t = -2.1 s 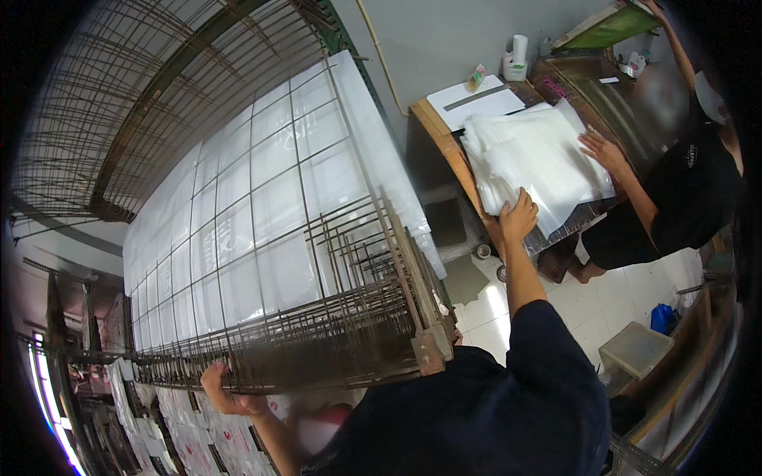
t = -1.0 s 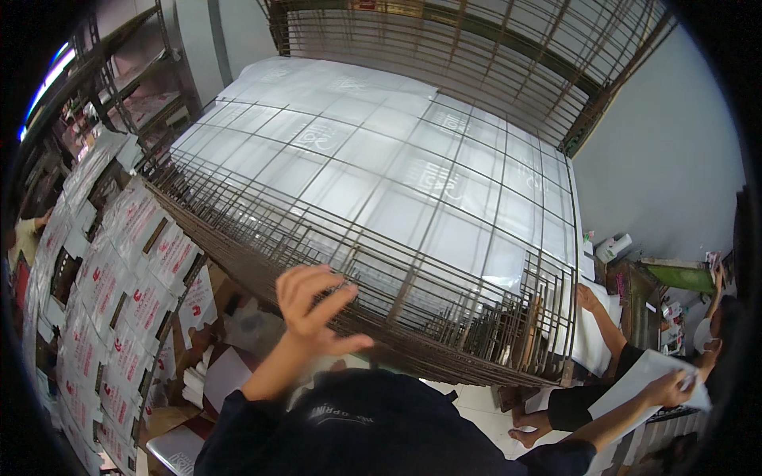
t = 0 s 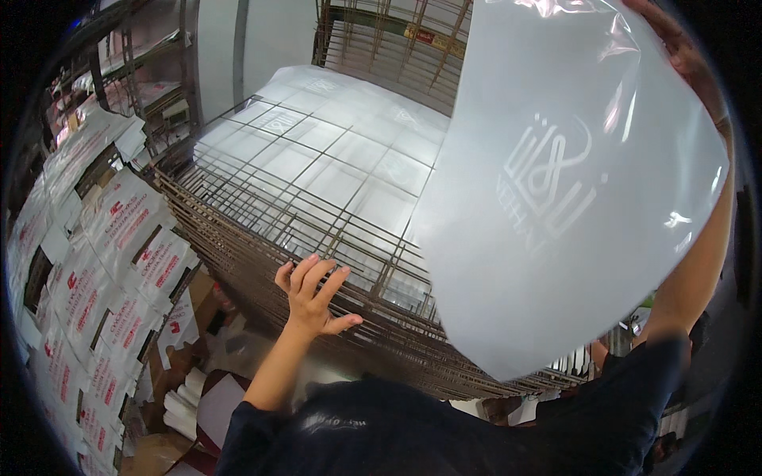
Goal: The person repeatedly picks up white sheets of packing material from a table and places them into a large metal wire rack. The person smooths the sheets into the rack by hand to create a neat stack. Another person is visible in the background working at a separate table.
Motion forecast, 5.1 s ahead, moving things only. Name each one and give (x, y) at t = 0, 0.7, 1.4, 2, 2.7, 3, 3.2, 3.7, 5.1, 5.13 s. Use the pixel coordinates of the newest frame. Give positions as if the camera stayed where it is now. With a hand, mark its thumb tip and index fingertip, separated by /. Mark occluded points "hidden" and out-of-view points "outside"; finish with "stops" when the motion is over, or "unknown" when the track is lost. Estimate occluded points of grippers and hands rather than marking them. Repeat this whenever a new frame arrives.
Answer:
translucent white plastic sheet with logo: (571, 190) (498, 163) stops
right hand: (662, 82)/(617, 15) (568, 202)/(564, 191) (559, 212)/(557, 202) (555, 211)/(554, 201) (592, 255)/(591, 225) (586, 343)/(596, 329) (579, 356)/(585, 346) (589, 374)/(585, 365) stops

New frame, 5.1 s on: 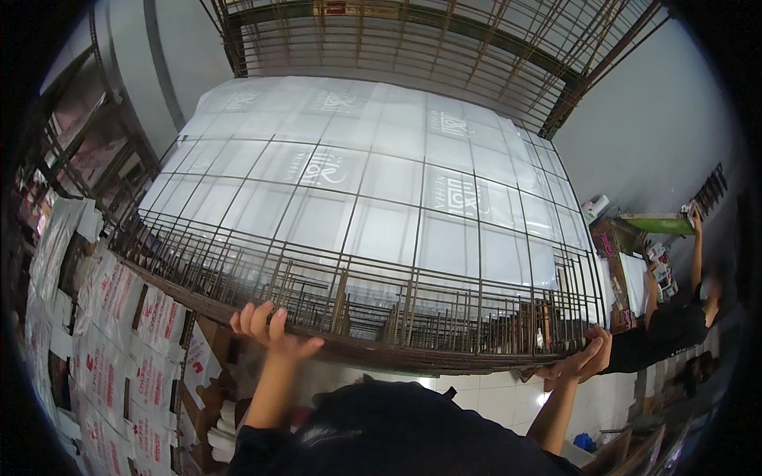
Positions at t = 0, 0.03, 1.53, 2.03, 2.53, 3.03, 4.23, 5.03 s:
left hand: (321, 344)/(280, 309) (321, 344)/(280, 309) (329, 338)/(291, 308) (333, 336)/(296, 307) (339, 334)/(302, 304) (335, 332)/(305, 297) (337, 329)/(310, 295) (302, 348)/(259, 300)
right hand: (601, 340)/(597, 326) (601, 340)/(597, 327) (605, 336)/(599, 323) (607, 334)/(602, 322) (605, 323)/(608, 314) (607, 315)/(608, 309) (611, 309)/(608, 300) (576, 338)/(580, 329)

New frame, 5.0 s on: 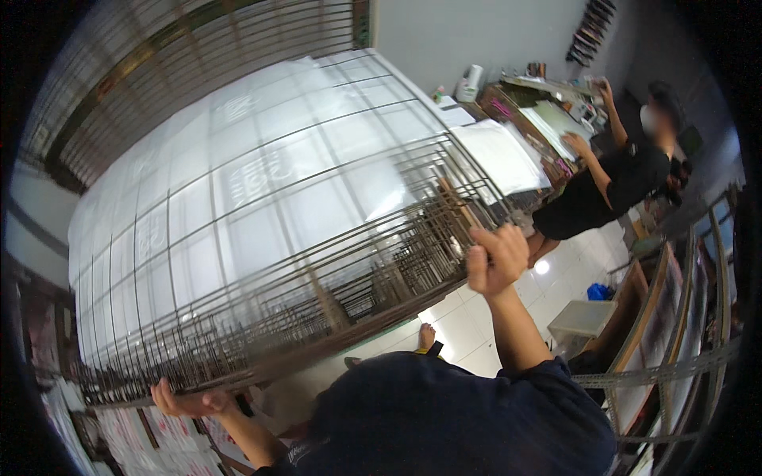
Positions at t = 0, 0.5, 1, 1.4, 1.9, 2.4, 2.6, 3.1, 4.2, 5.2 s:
translucent white plastic sheet with logo: hidden hidden (517, 124) (484, 152) (486, 160) (548, 124) (537, 94) outside (73, 302) (82, 307)
left hand: (207, 401)/(162, 381) (289, 356)/(227, 335) (252, 368)/(210, 338) (257, 375)/(214, 342) (291, 351)/(246, 328) (338, 334)/(281, 317) (354, 342)/(292, 320) (228, 365)/(185, 353) (229, 366)/(196, 354) (229, 368)/(197, 356)
right hand: (475, 244)/(476, 230) (552, 210)/(551, 203) (499, 197)/(500, 194) (476, 179)/(474, 179) (532, 173)/(530, 173) (568, 76)/(572, 73) (561, 6)/outside unknown

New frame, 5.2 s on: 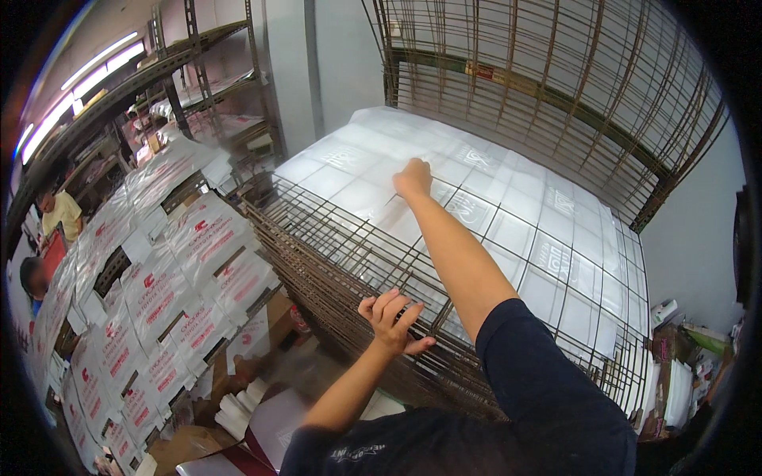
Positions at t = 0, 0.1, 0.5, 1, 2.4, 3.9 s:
translucent white plastic sheet with logo: (343, 164) (344, 163) (344, 163) (356, 174) stops
left hand: (435, 338)/(419, 306) (434, 338)/(419, 305) (434, 338)/(419, 305) (434, 337)/(417, 305) (470, 361)/(442, 319) (448, 343)/(426, 306)
right hand: (400, 178)/(408, 170) (402, 180)/(410, 172) (406, 180)/(414, 176) (405, 169)/(423, 162) (559, 432)/(583, 422) (551, 431)/(578, 409)

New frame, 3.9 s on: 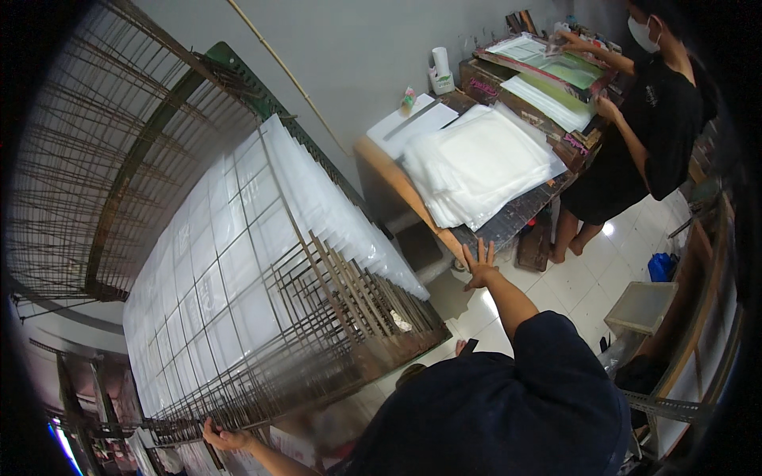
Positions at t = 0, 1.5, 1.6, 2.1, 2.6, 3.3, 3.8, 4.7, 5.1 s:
translucent white plastic sheet with logo: hidden (510, 109) (510, 109) (483, 157) (491, 151) (485, 157) (480, 162) (67, 345) (86, 360)
right hand: (465, 292)/(466, 245) (466, 228)/(475, 215) (479, 210)/(483, 201) (480, 192)/(474, 198) (490, 188)/(492, 195) (516, 194)/(519, 201) (540, 151)/(550, 148) unknown

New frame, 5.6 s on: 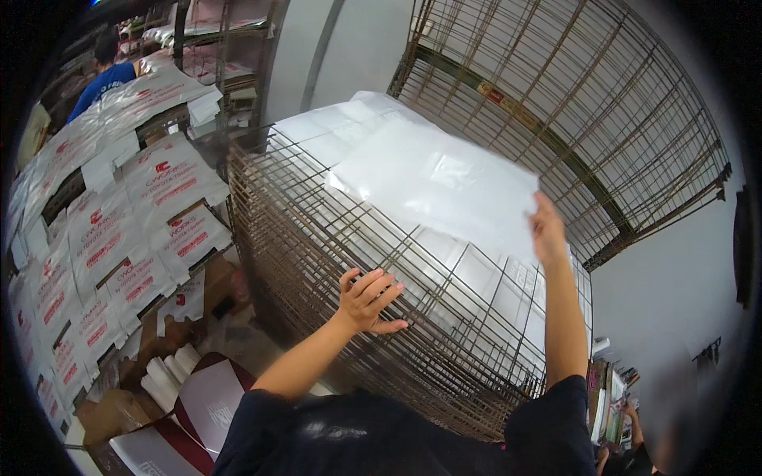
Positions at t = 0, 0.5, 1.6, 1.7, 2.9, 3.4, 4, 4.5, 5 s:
translucent white plastic sheet with logo: (441, 178) (439, 203) stops
translucent white plastic sheet with logo: hidden hidden hidden hidden (569, 406) (557, 409) (548, 421) (606, 417) (661, 288)
left hand: (407, 324)/(401, 287) (402, 325)/(392, 287) (391, 325)/(375, 277) (393, 325)/(375, 276) (529, 403)/(522, 363) (531, 411)/(517, 365) (530, 410)/(516, 373) (531, 419)/(532, 386) (427, 327)/(403, 288)
right hand: (534, 217)/(536, 193) (500, 255)/(506, 233) (520, 269)/(522, 246) (529, 275)/(531, 251) (538, 414)/(548, 414) (532, 416)/(533, 415) (529, 443)/(529, 444) (633, 408)/(641, 400) (680, 275)/(676, 225)

